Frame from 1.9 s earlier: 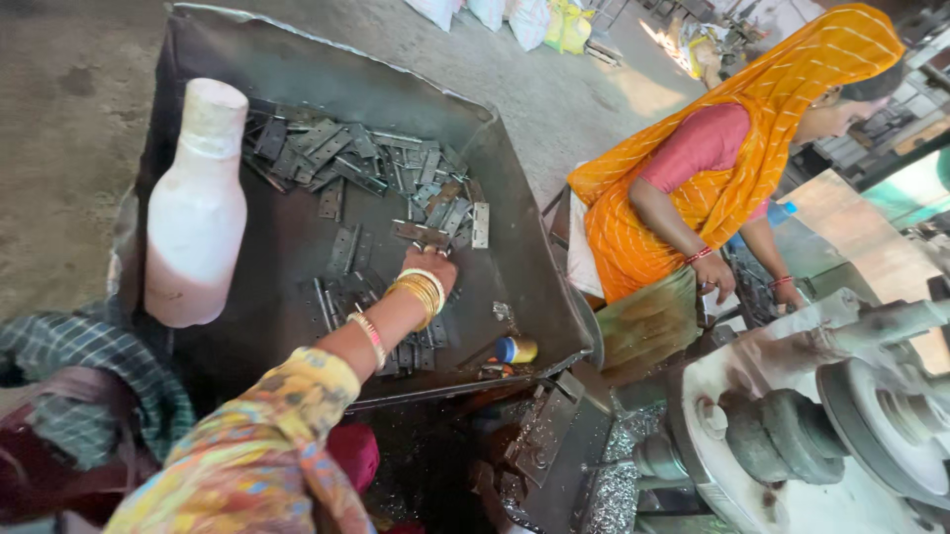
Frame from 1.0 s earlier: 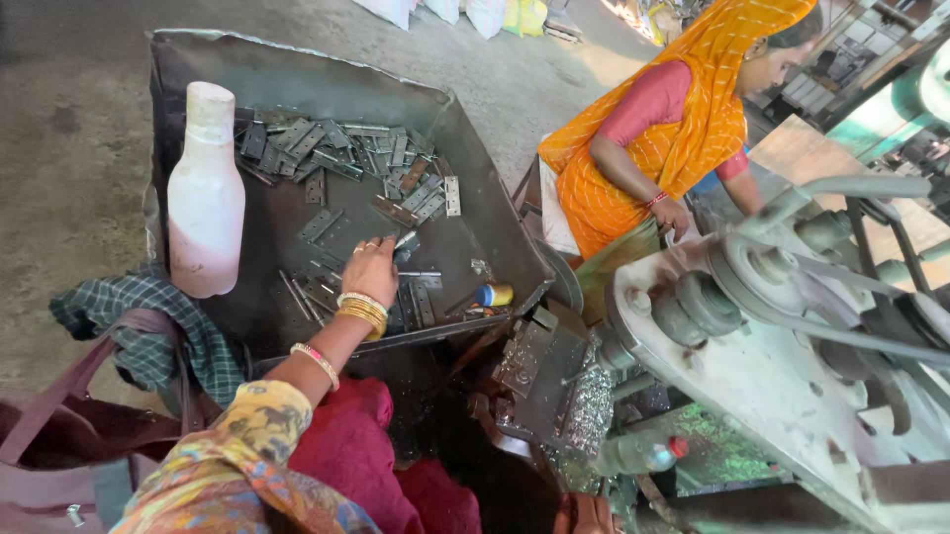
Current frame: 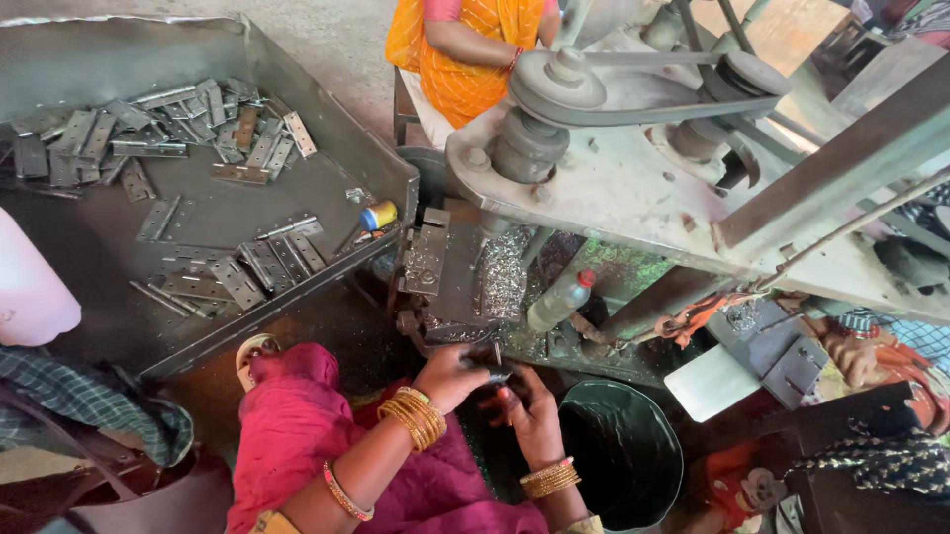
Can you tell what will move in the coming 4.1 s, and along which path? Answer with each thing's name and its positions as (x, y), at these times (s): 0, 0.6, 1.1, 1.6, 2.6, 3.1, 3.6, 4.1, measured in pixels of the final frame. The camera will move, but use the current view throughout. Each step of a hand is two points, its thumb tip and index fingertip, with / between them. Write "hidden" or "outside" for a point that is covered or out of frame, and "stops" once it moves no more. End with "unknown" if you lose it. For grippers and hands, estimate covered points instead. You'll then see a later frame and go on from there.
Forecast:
steel butt hinge: (491, 371) (488, 384) (448, 296) (447, 278) (446, 258) (446, 241) (451, 271) (459, 276)
left hand: (491, 371)/(499, 360) (471, 360)/(479, 358) (452, 319)/(448, 309) (455, 303)/(452, 293) (454, 290)/(454, 281) (450, 281)/(451, 273) (455, 316)/(451, 292) (472, 289)/(470, 284)
right hand: (501, 386)/(501, 364) (510, 384)/(509, 366) (489, 408)/(502, 394) (477, 418)/(494, 415) (489, 415)/(500, 411) (486, 419)/(497, 410) (501, 371)/(512, 361) (495, 360)/(508, 352)

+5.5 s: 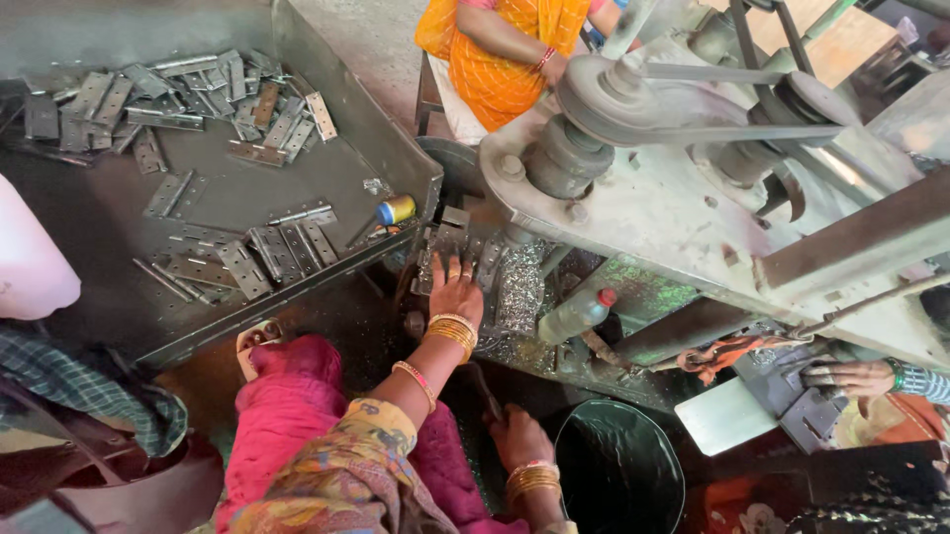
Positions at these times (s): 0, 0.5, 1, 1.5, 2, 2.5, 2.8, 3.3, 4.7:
steel butt hinge: (275, 254) (275, 254) (275, 254) hidden hidden hidden hidden (317, 250) (468, 272)
bent metal machine lever: (488, 395) (484, 418) (506, 394) (506, 392) (501, 389) (502, 388) (501, 385) (502, 386) (492, 395)
left hand: (468, 291)/(472, 272) (469, 289)/(468, 269) (377, 265)/(374, 245) (277, 277)/(279, 242) (272, 268)/(265, 259) (289, 261)/(285, 252) (279, 266)/(283, 262) (308, 260)/(315, 245) (464, 312)/(464, 301)
right hand: (490, 426)/(505, 420) (489, 440)/(501, 426) (532, 378)/(544, 370) (523, 376)/(538, 373) (523, 377)/(541, 378) (523, 374)/(540, 372) (523, 375)/(539, 374) (521, 373)/(539, 373) (490, 415)/(505, 413)

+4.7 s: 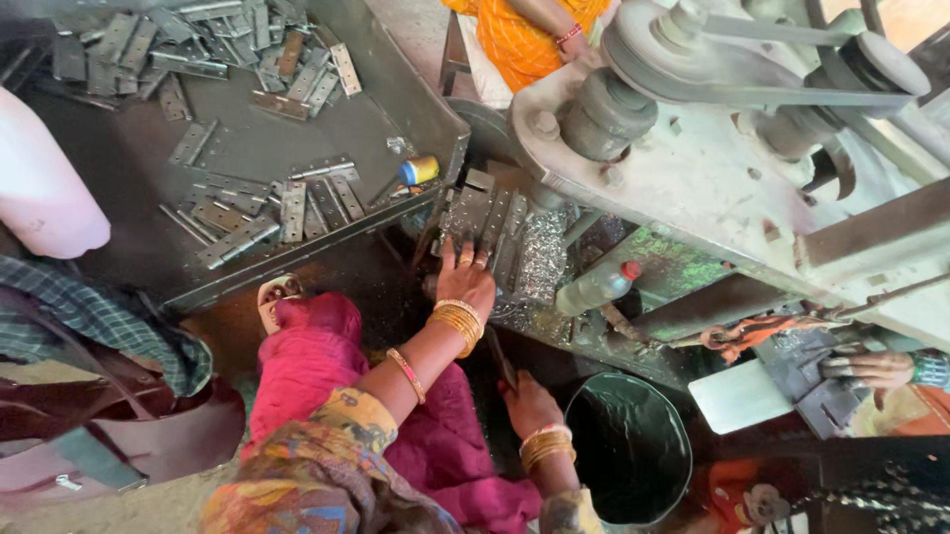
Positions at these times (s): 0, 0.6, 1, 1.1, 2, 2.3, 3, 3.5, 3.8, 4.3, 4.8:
steel butt hinge: (487, 237) (488, 222) (488, 224) (486, 227) (485, 219) (489, 215) (480, 226) (504, 232) (481, 269) (490, 249) (487, 239)
left hand: (480, 279)/(480, 268) (485, 268)/(482, 256) (484, 274)/(483, 265) (486, 270)/(485, 262) (481, 252)/(484, 234) (484, 245)/(481, 236) (491, 269)/(482, 248) (510, 258)/(509, 252) (473, 285)/(476, 271) (486, 268)/(494, 238) (482, 266)/(481, 257)
right hand: (500, 383)/(515, 382) (497, 386)/(505, 382) (499, 390)/(509, 393) (495, 388)/(506, 389) (498, 395)/(506, 391) (494, 386)/(506, 379) (507, 390)/(524, 374) (505, 366)/(529, 354) (498, 372)/(524, 358) (495, 401)/(501, 394) (495, 395)/(504, 394)

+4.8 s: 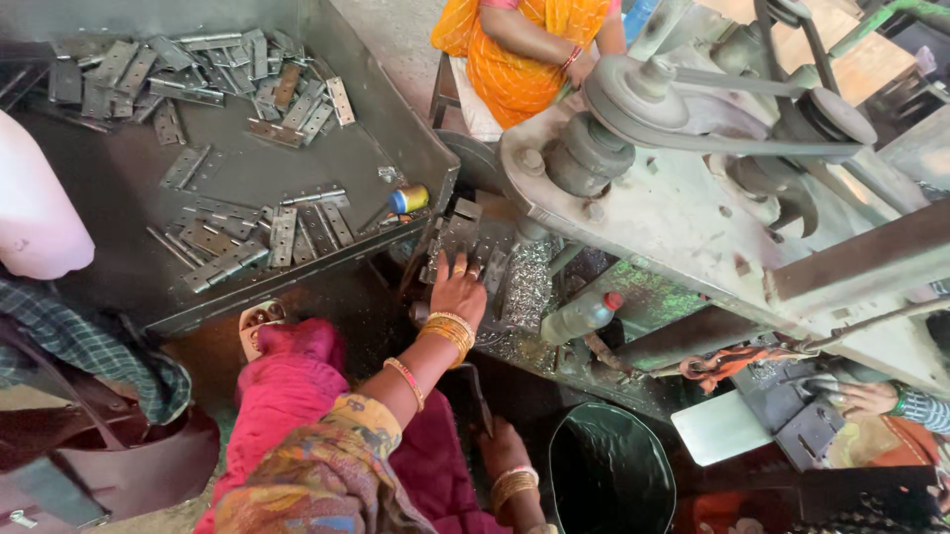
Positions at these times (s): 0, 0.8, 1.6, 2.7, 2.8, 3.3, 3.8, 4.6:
steel butt hinge: (479, 268) (486, 250) hidden hidden hidden hidden hidden hidden
folded steel hinge: (282, 237) (282, 237) (282, 237) (490, 293) (479, 298) (481, 282) (474, 275) (475, 251)
bent metal machine lever: (481, 403) (481, 409) (499, 381) (504, 382) (495, 378) (482, 406) stops
left hand: (473, 294)/(473, 286) (477, 288)/(476, 268) (296, 245)/(289, 239) (481, 305)/(481, 289) (471, 306)/(472, 289) (476, 302)/(474, 290) (477, 305)/(474, 293) (475, 284)/(483, 262)
right hand: (480, 424)/(489, 423) (473, 436)/(482, 424) (520, 367)/(534, 370) (522, 372)/(537, 352) (512, 378)/(529, 363) (478, 418)/(492, 415) (476, 429)/(486, 422) (478, 419)/(492, 415)

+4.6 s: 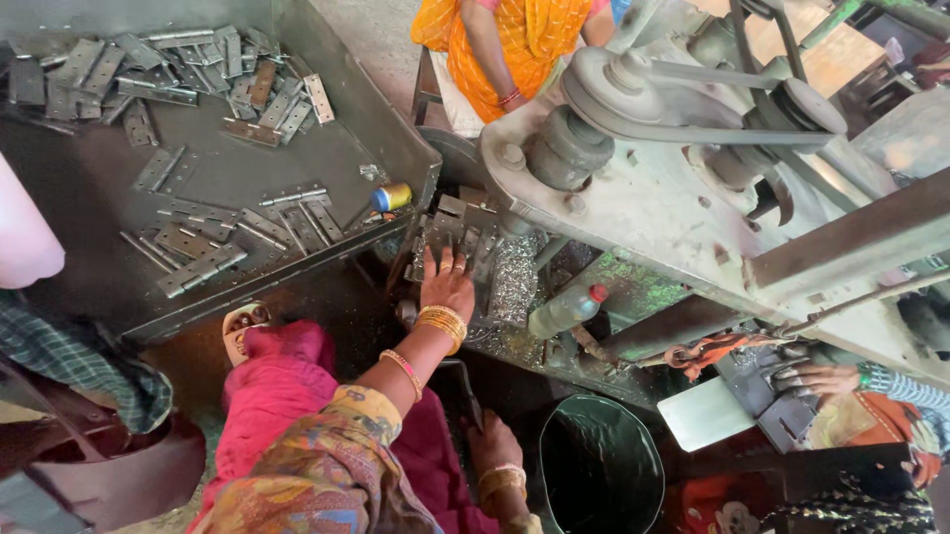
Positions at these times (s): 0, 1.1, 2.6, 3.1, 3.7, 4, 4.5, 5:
folded steel hinge: (463, 248) (467, 237) (467, 270) (457, 256) (472, 247) (478, 240) hidden hidden
long steel hinge: (202, 270) (202, 270) (202, 270) (202, 270) (202, 270) (202, 270) (185, 275) (381, 252)
bent metal machine lever: (471, 400) (479, 380) (476, 409) (460, 404) (482, 391) (474, 407) (486, 384) (484, 376)
left hand: (465, 281)/(472, 258) (467, 268)/(467, 250) (464, 296)/(467, 280) (462, 283)/(472, 254) (468, 280)/(471, 261) (473, 276)/(474, 259) (228, 258)/(224, 248) (379, 277)/(376, 244)
right hand: (471, 416)/(485, 411) (476, 411)/(492, 403) (475, 426)/(488, 415) (464, 435)/(472, 426) (484, 425)/(493, 419) (466, 433)/(479, 422) (506, 376)/(516, 371) (499, 366)/(508, 353)

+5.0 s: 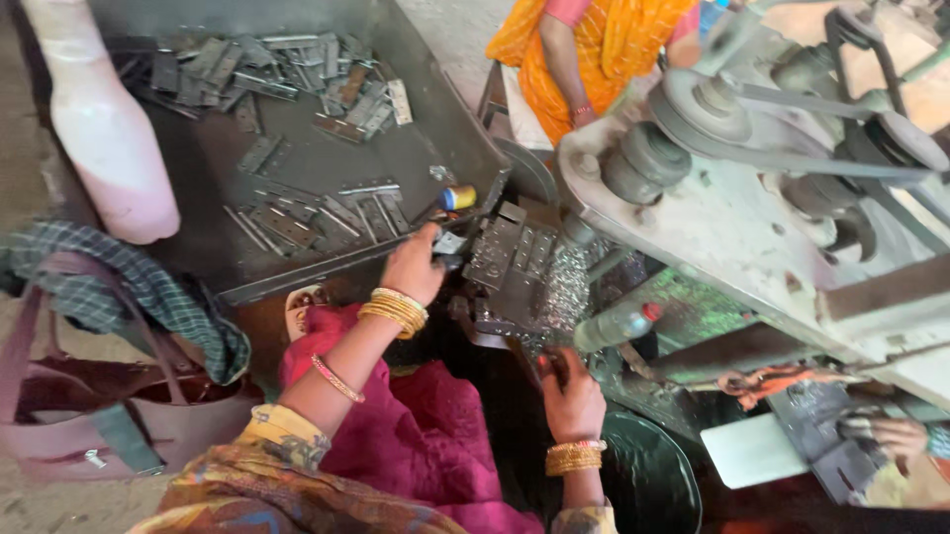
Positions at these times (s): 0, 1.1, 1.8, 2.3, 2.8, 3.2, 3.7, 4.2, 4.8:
long steel hinge: (445, 243) (517, 267) (516, 274) (519, 262) (522, 260) (521, 245) (524, 238) (530, 291) (515, 283)
bent metal machine lever: (528, 371) (507, 399) (516, 388) (516, 387) (508, 402) (503, 399) (504, 405) (522, 371) (522, 369)
left hand: (438, 268)/(438, 237) (507, 296)/(506, 282) (508, 293)/(506, 281) (511, 292)/(509, 282) (510, 293)/(510, 286) (513, 277)/(514, 264) (513, 272)/(511, 265) (516, 315)/(520, 296) (498, 302)/(498, 292)
right hand: (544, 363)/(554, 352) (504, 406)/(521, 402) (511, 402)/(525, 404) (512, 418)/(524, 418) (509, 422)/(520, 420) (505, 422)/(516, 418) (494, 427)/(509, 416) (540, 362)/(551, 358) (540, 372)/(555, 363)

